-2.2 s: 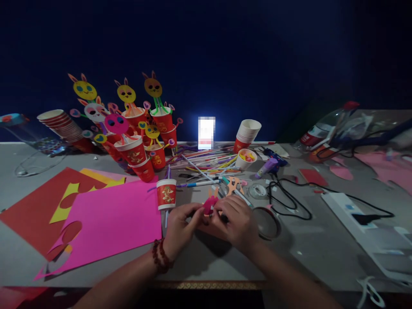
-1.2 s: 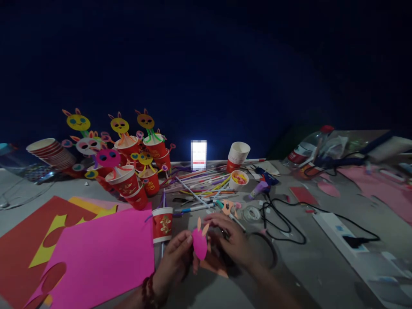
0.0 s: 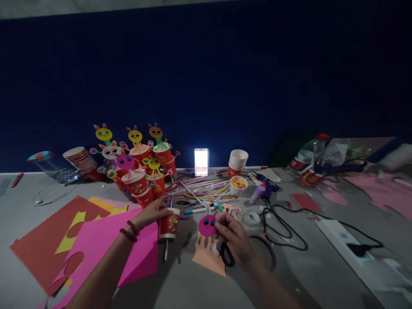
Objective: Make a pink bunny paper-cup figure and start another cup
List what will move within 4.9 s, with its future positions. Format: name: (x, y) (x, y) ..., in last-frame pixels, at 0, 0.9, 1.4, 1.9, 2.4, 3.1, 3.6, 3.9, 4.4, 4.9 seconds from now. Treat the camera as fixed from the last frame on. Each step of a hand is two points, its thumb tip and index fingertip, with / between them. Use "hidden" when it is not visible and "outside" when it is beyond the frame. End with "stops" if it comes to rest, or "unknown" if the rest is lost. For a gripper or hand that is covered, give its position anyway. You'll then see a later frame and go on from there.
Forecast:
pink paper bunny head: (207, 226) (202, 226) (215, 210) (199, 232) (206, 221) (206, 222) (209, 217) (211, 215) (206, 220) (202, 218)
red paper cup with purple straws: (169, 223) (193, 270) (196, 269) (200, 264) (202, 262) (201, 271) (201, 277) stops
left hand: (174, 210)/(173, 196) (199, 229)/(205, 226) (197, 223)/(197, 222) (192, 218)/(193, 217) (190, 216)/(191, 213) (196, 220)/(197, 216) (199, 224)/(204, 218) (203, 230)/(206, 226) (203, 230)/(204, 223) (201, 229)/(204, 219)
right hand: (215, 223)/(218, 226) (210, 225)/(214, 225) (221, 212)/(224, 214) (209, 230)/(209, 235) (212, 222)/(211, 226) (213, 223)/(213, 226) (216, 217)/(218, 221) (218, 216)/(220, 220) (214, 218)/(217, 223) (208, 214)/(212, 218)

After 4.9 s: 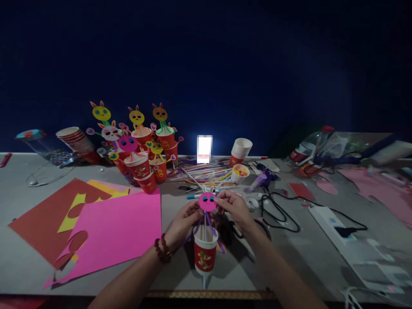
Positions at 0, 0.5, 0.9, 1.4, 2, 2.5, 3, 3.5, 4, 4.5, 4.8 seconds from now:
pink paper bunny head: (207, 202) (205, 199) (204, 200) (204, 200) (202, 201) (202, 202) (206, 207) (207, 210) stops
left hand: (207, 211)/(209, 203) (206, 209)/(208, 203) (206, 210)/(208, 202) (205, 210)/(208, 200) (206, 207)/(208, 200) (206, 208)/(208, 201) (208, 213)/(211, 207) (209, 217)/(212, 216) (209, 216)/(212, 212) (208, 216)/(210, 218) (209, 216)/(211, 216)
right hand: (214, 198)/(217, 202) (211, 195)/(214, 199) (210, 196)/(213, 200) (210, 196)/(213, 200) (209, 197)/(210, 200) (203, 206)/(206, 203) (207, 206)/(208, 197) (207, 203)/(210, 203) (207, 205)/(209, 201) (207, 207)/(209, 208) (207, 205)/(209, 206)

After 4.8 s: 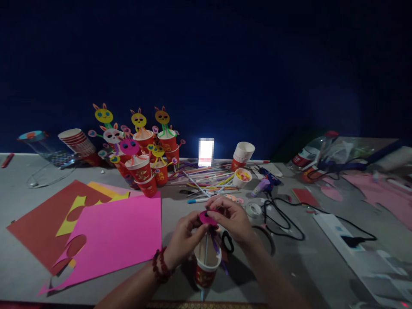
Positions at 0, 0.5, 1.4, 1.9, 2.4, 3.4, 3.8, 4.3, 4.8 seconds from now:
pink paper bunny head: (208, 219) (208, 219) (212, 222) (215, 229) (188, 229) (200, 215) stops
red paper cup with purple straws: (207, 268) (207, 272) (205, 274) (206, 273) (200, 276) (196, 272) stops
left hand: (211, 223)/(213, 222) (210, 226)/(213, 224) (211, 230)/(214, 228) (212, 237)/(215, 232) (192, 222)/(194, 239) (202, 216)/(198, 216) (202, 219)/(200, 219) stops
right hand: (209, 212)/(211, 213) (210, 212)/(209, 212) (212, 218)/(213, 213) (235, 228)/(213, 213) (199, 229)/(193, 215) (205, 214)/(207, 210) (206, 211)/(209, 213) stops

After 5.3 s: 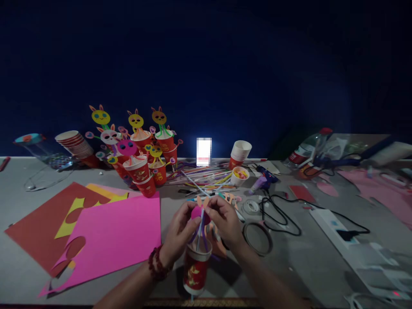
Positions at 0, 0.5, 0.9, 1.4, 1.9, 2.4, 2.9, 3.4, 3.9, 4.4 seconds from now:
red paper cup with purple straws: (196, 270) (197, 275) (198, 279) (198, 279) (196, 279) (196, 276) (196, 276) (195, 275) (195, 274) (199, 275)
left hand: (199, 216)/(200, 212) (206, 209)/(199, 213) (207, 212)/(198, 217) (206, 212)/(199, 217) (203, 212)/(199, 219) (206, 209)/(201, 213) (205, 206)/(201, 211) (202, 208)/(201, 213) (207, 208)/(204, 208) (207, 208)/(203, 208)
right hand: (206, 207)/(208, 212) (206, 211)/(209, 215) (207, 213)/(210, 217) (207, 213)/(210, 218) (207, 215)/(209, 221) (207, 214)/(210, 220) (207, 214)/(211, 219) stops

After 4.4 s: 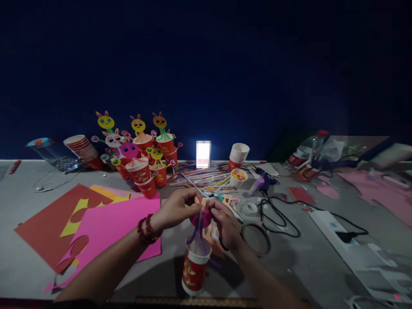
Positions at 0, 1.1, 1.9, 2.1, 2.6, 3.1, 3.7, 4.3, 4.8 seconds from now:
pink paper bunny head: (200, 217) (199, 201) (200, 212) (201, 213) (200, 214) (201, 213) (202, 212) (207, 216) (209, 218)
red paper cup with purple straws: (195, 270) (204, 254) (204, 258) (205, 260) (204, 261) (204, 261) (204, 259) (204, 264) (206, 265)
left hand: (204, 207)/(201, 207) (199, 207)/(199, 197) (197, 198)/(195, 198) (199, 198)/(195, 200) (196, 199)/(194, 201) (194, 201)/(193, 201) (199, 202)/(194, 197) (203, 206)/(199, 202) (206, 206)/(202, 202)
right hand: (210, 209)/(208, 215) (213, 209)/(214, 208) (208, 208)/(210, 214) (207, 209)/(208, 211) (207, 208)/(208, 211) (206, 207)/(209, 212) (207, 207)/(209, 212) (208, 208)/(208, 209) (211, 209)/(212, 212)

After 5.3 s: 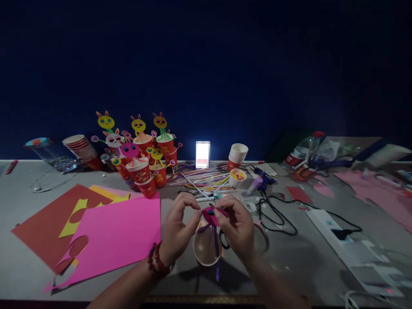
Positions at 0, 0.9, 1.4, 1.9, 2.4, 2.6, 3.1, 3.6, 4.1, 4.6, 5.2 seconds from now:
pink paper bunny head: (212, 215) (209, 214) (210, 220) (198, 212) (200, 211) (199, 208) (199, 211) (199, 212) stops
red paper cup with purple straws: (207, 249) (205, 256) (203, 260) (204, 281) (201, 264) (198, 263) (196, 263) (197, 264) (197, 266) stops
left hand: (201, 209)/(199, 210) (206, 225)/(207, 218) (205, 235)/(207, 218) (198, 225)/(199, 210) (197, 219)/(201, 209) (200, 213)/(201, 208) (201, 213)/(202, 207) stops
right hand: (217, 210)/(217, 212) (219, 214)/(212, 210) (214, 210)/(212, 213) (212, 205)/(211, 201) (202, 210)/(207, 209) (201, 210)/(204, 209) (204, 205)/(205, 207) (203, 205)/(205, 207) (203, 205)/(204, 206) (205, 202)/(204, 202) (204, 202)/(207, 201)

